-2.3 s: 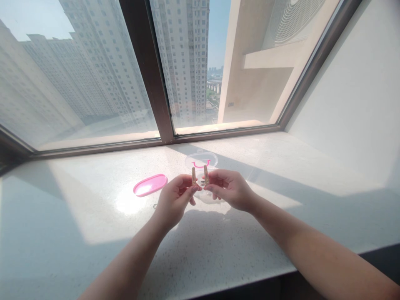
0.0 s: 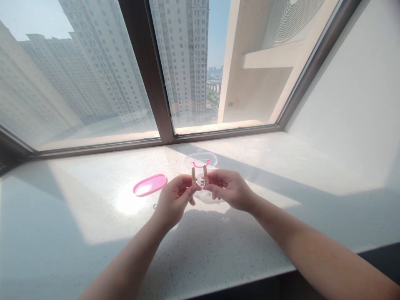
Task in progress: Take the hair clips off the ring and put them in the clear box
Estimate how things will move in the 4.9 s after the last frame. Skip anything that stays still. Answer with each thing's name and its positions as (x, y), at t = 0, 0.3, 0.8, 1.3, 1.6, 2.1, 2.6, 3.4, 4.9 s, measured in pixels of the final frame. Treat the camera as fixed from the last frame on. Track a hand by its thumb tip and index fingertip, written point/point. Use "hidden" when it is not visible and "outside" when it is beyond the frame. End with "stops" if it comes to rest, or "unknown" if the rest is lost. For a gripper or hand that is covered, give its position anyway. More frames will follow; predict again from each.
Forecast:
gold hair clip: (194, 177) (194, 177) (194, 177) (193, 176) (193, 176) (193, 176) (193, 177) (193, 176) (193, 185)
gold hair clip: (206, 175) (205, 175) (206, 175) (206, 175) (206, 175) (206, 175) (206, 175) (206, 174) (195, 181)
right hand: (206, 189)/(202, 184) (207, 188)/(203, 184) (207, 189)/(203, 185) (206, 189)/(202, 185) (207, 189)/(203, 184) (206, 189)/(202, 184) (206, 189)/(201, 183) (206, 188)/(203, 183) (205, 192)/(193, 182)

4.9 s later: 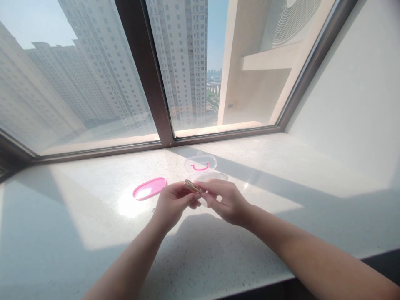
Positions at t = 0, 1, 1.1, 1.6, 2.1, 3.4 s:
gold hair clip: (192, 188) (191, 189) (193, 190) (208, 173) (203, 185) hidden
gold hair clip: (194, 185) (196, 187) (198, 187) (209, 172) (204, 182) (210, 190)
left hand: (201, 194)/(200, 193) (198, 192)/(201, 191) (198, 194)/(202, 190) (192, 186)/(192, 178) (192, 189)/(195, 188) (176, 183)/(178, 184)
right hand: (205, 196)/(192, 185) (200, 199)/(193, 182) (200, 198)/(193, 183) (214, 178)/(211, 172) (210, 187)/(207, 186) (215, 180)/(212, 183)

